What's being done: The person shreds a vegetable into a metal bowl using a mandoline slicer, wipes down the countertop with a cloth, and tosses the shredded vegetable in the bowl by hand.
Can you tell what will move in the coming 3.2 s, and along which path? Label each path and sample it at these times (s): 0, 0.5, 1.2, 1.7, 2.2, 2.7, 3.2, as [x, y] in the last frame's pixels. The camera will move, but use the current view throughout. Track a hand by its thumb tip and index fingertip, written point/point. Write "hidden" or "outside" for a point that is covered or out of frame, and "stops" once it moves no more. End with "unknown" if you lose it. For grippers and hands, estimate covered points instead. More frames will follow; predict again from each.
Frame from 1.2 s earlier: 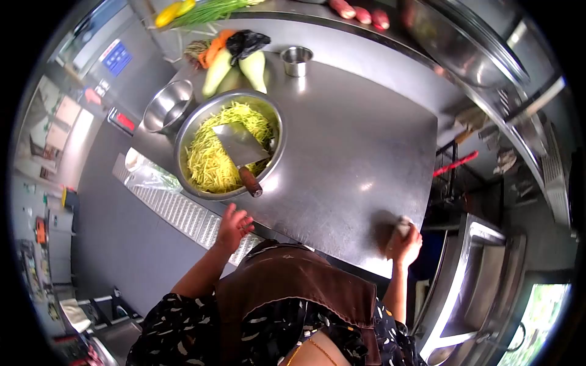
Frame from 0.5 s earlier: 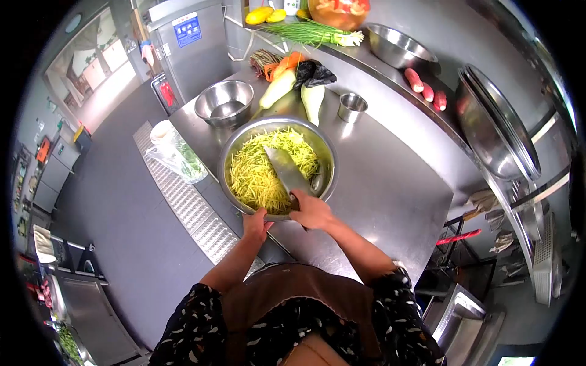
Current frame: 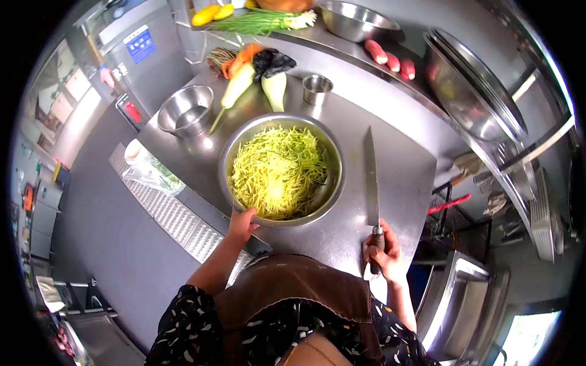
large metal bowl: [282, 169] [310, 179] stops
cleaver with wooden handle: [373, 194] [390, 232] [383, 202] stops
pile of shredded green vegetable: [279, 173] [307, 182] [307, 189] [303, 176] [303, 186] stops
left hand: [254, 209]/[254, 203] [269, 209]/[270, 198] [271, 218]/[270, 208] stops
right hand: [369, 250]/[376, 222] [382, 269]/[389, 255] [298, 155]/[306, 152] [306, 212]/[303, 178] [317, 185]/[308, 173] [296, 211]/[286, 173] [320, 177]/[310, 154]

